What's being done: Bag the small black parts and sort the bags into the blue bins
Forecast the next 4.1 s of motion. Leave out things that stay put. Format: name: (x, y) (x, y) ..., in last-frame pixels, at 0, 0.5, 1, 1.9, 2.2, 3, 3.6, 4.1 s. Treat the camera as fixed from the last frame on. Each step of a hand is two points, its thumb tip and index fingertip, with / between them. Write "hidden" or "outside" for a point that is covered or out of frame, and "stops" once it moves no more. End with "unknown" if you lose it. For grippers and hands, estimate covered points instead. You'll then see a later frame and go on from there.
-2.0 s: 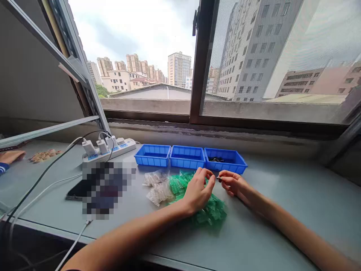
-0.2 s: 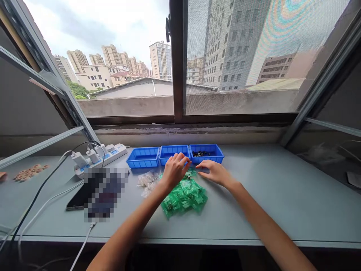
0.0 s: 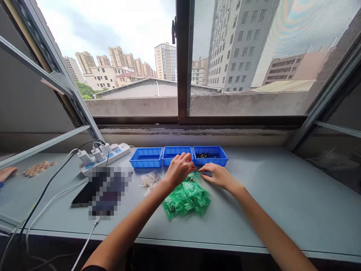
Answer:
small black part: hidden hidden hidden (195, 166) (195, 165) (204, 155) (213, 152) hidden
small green plastic bag: hidden hidden hidden hidden hidden (195, 175) (195, 174) (193, 166)
left hand: (195, 169)/(191, 168) (192, 182)/(188, 181) (195, 183)/(191, 183) (195, 170)/(190, 167) (192, 168)/(192, 165) (190, 171)/(189, 169) (190, 177)/(192, 176) (186, 163)/(189, 163)
right hand: (202, 175)/(198, 174) (199, 175)/(194, 180) (196, 179)/(193, 181) (197, 165)/(196, 164) (196, 166)/(196, 163) (204, 156)/(202, 155) (211, 153)/(213, 151) (192, 174)/(192, 164)

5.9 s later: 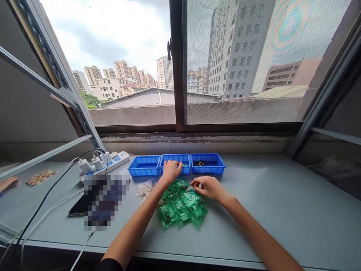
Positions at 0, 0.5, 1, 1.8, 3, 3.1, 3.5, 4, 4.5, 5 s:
small green plastic bag: hidden (185, 186) (189, 179) (190, 176) (178, 157) (181, 159) (183, 162) (183, 166) stops
left hand: (181, 163)/(181, 169) (185, 189)/(183, 183) (184, 184)/(190, 177) (191, 177)/(184, 178) (176, 162)/(177, 165) (178, 161)/(179, 164) (181, 159)/(182, 160) (198, 187)/(198, 189) (199, 187)/(197, 189) (206, 193)/(205, 194)
right hand: (194, 187)/(190, 189) (195, 189)/(192, 191) (193, 188)/(194, 184) (192, 178)/(189, 177) (197, 175)/(194, 168) (198, 175)/(194, 170) (198, 176)/(194, 173) (199, 185)/(197, 184) (201, 189)/(199, 189) (204, 186)/(204, 190)

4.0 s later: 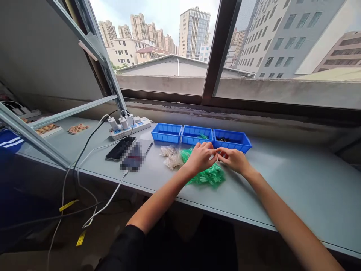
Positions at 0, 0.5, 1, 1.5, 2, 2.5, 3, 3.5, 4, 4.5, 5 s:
small green plastic bag: hidden hidden hidden hidden hidden (209, 160) (215, 144) (220, 139) (207, 132) (194, 126) (204, 125)
left hand: (218, 156)/(216, 158) (219, 155)/(215, 157) (226, 161)/(223, 163) (208, 147)/(205, 152) (203, 155)/(200, 150) (204, 152)/(203, 149) (214, 150)/(213, 142) (212, 142)/(216, 140) (203, 134)/(201, 139) (189, 128)/(190, 128) (197, 129)/(199, 120)
right hand: (217, 155)/(213, 155) (218, 158)/(216, 159) (221, 156)/(221, 160) (210, 158)/(207, 158) (209, 158)/(208, 158) (209, 167)/(208, 159) (215, 148)/(215, 142) (226, 142)/(221, 147) (221, 141)/(222, 135) (216, 147)/(213, 141) (215, 149)/(212, 143)

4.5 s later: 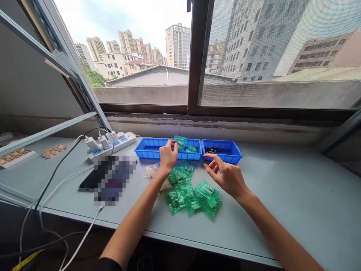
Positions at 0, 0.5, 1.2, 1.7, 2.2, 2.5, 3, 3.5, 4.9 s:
small green plastic bag: (180, 142) (190, 142) (192, 148) (192, 148) (192, 148) (192, 148) (192, 148) hidden hidden
small green plastic bag: (204, 189) (204, 189) (204, 189) (204, 189) (207, 183) (211, 168) (208, 168) (209, 159) (191, 147)
left hand: (176, 144)/(178, 143) (185, 145)/(186, 134) (184, 147)/(184, 138) (191, 151)/(190, 153) (206, 161)/(203, 164) (205, 159)/(202, 159) (195, 160)/(202, 158) (200, 159)/(202, 158) (186, 149)/(184, 137)
right hand: (206, 165)/(202, 158) (206, 166)/(201, 159) (206, 167)/(202, 164) (203, 185)/(204, 177) (206, 187)/(210, 180) (210, 168)/(211, 164) (215, 168)/(207, 166) (216, 159)/(212, 161) (210, 162)/(207, 157)

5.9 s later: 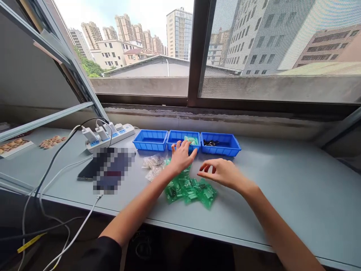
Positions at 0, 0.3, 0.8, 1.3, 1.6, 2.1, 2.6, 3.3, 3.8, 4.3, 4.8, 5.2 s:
small green plastic bag: (207, 195) (206, 192) (208, 170) (210, 162) (212, 150) (209, 149) (208, 146) (176, 140) hidden hidden hidden hidden
small green plastic bag: hidden hidden (193, 192) (193, 192) (193, 192) (193, 192) (193, 192) (193, 192) (193, 192) (193, 193) (199, 160) (203, 150)
left hand: (195, 150)/(194, 144) (194, 147)/(194, 142) (205, 159)/(206, 159) (202, 156)/(205, 151) (199, 156)/(201, 146) (200, 151)/(202, 145) (202, 148)/(200, 149) (174, 139)/(176, 136) (186, 147)/(184, 146) (187, 146)/(185, 142) (191, 144)/(190, 146) (197, 150)/(196, 148)
right hand: (199, 173)/(201, 175) (201, 197)/(195, 181) (200, 172)/(201, 164) (204, 159)/(207, 148) (209, 150)/(210, 149) (213, 152)/(205, 158) (208, 148)/(213, 139) (200, 163)/(198, 163) (190, 178)/(189, 172) (197, 200)/(194, 184) (197, 164)/(199, 162) (208, 149)/(208, 152)

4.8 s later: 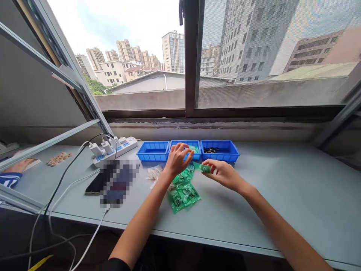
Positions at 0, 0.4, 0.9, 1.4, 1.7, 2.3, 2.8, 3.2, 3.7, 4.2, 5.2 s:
small green plastic bag: (202, 168) (205, 158) (199, 151) (175, 145) (178, 148) (179, 149) (179, 150) (179, 150) hidden hidden hidden
small green plastic bag: hidden hidden hidden (189, 171) (189, 171) (189, 171) (189, 171) (198, 170) (198, 160) (204, 160) (179, 150)
left hand: (193, 152)/(193, 154) (199, 158)/(198, 156) (195, 153)/(192, 154) (175, 148)/(176, 152) (175, 148)/(175, 152) (185, 154)/(185, 154) (193, 157)/(190, 162) (196, 169)/(192, 169) (198, 161)/(189, 163) (197, 157)/(198, 157) (176, 147)/(176, 149)
right hand: (200, 171)/(202, 170) (209, 156)/(209, 159) (210, 155)/(210, 147) (209, 159)/(206, 154) (208, 160)/(205, 156) (202, 168)/(197, 165) (193, 178)/(188, 170) (198, 175)/(199, 166) (200, 167)/(200, 157) (209, 157)/(207, 157) (201, 172)/(195, 167)

